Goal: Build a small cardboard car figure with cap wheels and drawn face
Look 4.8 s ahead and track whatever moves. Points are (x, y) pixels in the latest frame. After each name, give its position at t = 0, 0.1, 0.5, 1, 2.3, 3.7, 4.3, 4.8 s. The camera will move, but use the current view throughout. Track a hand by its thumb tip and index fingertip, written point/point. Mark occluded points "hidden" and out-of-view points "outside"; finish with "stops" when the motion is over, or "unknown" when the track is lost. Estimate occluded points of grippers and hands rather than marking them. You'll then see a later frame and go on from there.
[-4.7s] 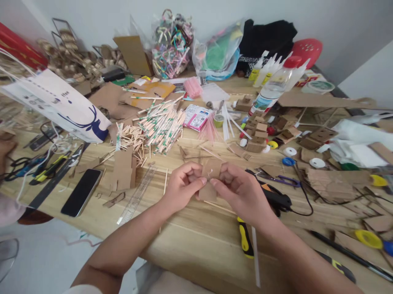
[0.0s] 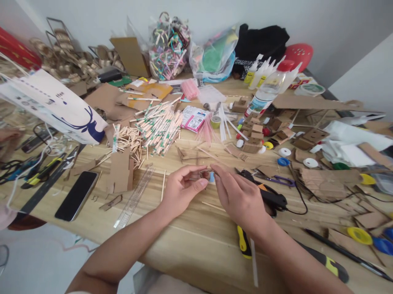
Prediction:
left hand: (211, 181)/(207, 168) (212, 182)/(208, 169) (215, 186)/(210, 171) (209, 178)/(205, 165) (207, 178)/(205, 162) (210, 179)/(208, 171) (210, 178)/(206, 172) (205, 171)/(200, 166)
right hand: (218, 174)/(205, 167) (218, 174)/(206, 168) (220, 172)/(208, 166) (217, 175)/(206, 164) (215, 177)/(204, 169) (214, 173)/(209, 172) (212, 175)/(206, 179) (213, 177)/(197, 165)

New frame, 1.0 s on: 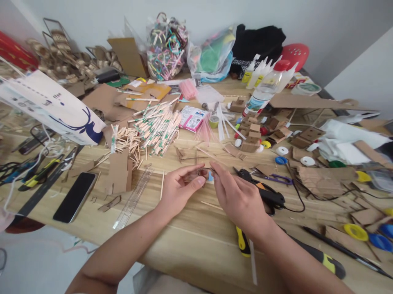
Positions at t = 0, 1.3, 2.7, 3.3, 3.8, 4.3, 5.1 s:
left hand: (207, 177)/(204, 165) (205, 178)/(204, 162) (208, 179)/(206, 170) (208, 178)/(205, 172) (203, 170)/(198, 165) (203, 172)/(198, 171) (205, 172)/(198, 169)
right hand: (216, 175)/(204, 164) (213, 177)/(202, 168) (212, 172)/(207, 171) (210, 175)/(204, 178) (211, 176)/(195, 164) (213, 182)/(195, 167) (198, 184)/(192, 167)

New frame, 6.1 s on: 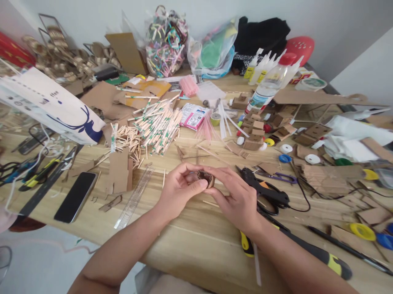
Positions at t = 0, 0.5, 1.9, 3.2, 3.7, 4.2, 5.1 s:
small folded cardboard piece: (206, 178) (210, 173) (205, 176) (203, 175) stops
left hand: (212, 179)/(203, 172) (204, 179)/(205, 172) (203, 180)/(204, 185) (202, 180)/(205, 186) (205, 182)/(204, 190) (198, 168)/(192, 184) (201, 170)/(193, 182)
right hand: (203, 184)/(198, 168) (208, 182)/(195, 170) (212, 181)/(203, 174) (206, 184)/(204, 174) (204, 185)/(207, 182) (200, 185)/(200, 182) (206, 181)/(203, 186)

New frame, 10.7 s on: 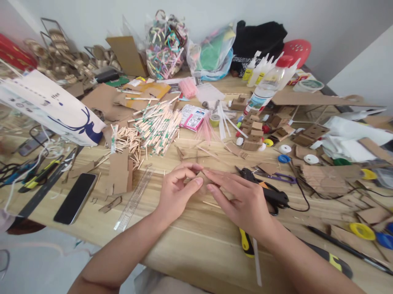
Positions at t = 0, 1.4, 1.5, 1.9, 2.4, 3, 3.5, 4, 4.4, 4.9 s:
small folded cardboard piece: (203, 178) (208, 179) (207, 179) (209, 179) (210, 181) (210, 182) (211, 174) stops
left hand: (203, 177)/(196, 190) (209, 186)/(208, 168) (209, 186)/(208, 168) (211, 188)/(205, 170) (210, 189)/(208, 174) (210, 190)/(205, 178) (208, 181)/(203, 169) stops
right hand: (209, 184)/(194, 175) (212, 188)/(193, 167) (211, 187)/(194, 166) (212, 184)/(201, 175) (214, 184)/(200, 175) (217, 184)/(205, 179) (214, 177)/(204, 170) (214, 177)/(203, 171) stops

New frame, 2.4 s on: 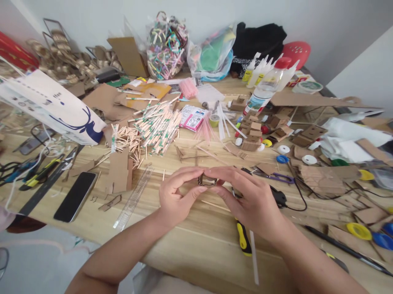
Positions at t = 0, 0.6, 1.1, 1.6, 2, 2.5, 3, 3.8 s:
left hand: (208, 187)/(207, 173) (208, 188)/(203, 177) (206, 180)/(202, 168) (207, 178)/(203, 167) (208, 180)/(203, 168) (206, 180)/(203, 170) (206, 181)/(202, 172) (206, 177)/(198, 162)
right hand: (212, 182)/(198, 174) (215, 183)/(203, 178) (212, 176)/(202, 169) (213, 176)/(201, 169) (212, 175)/(201, 171) (213, 176)/(201, 172) (214, 175)/(201, 173) (211, 177)/(200, 164)

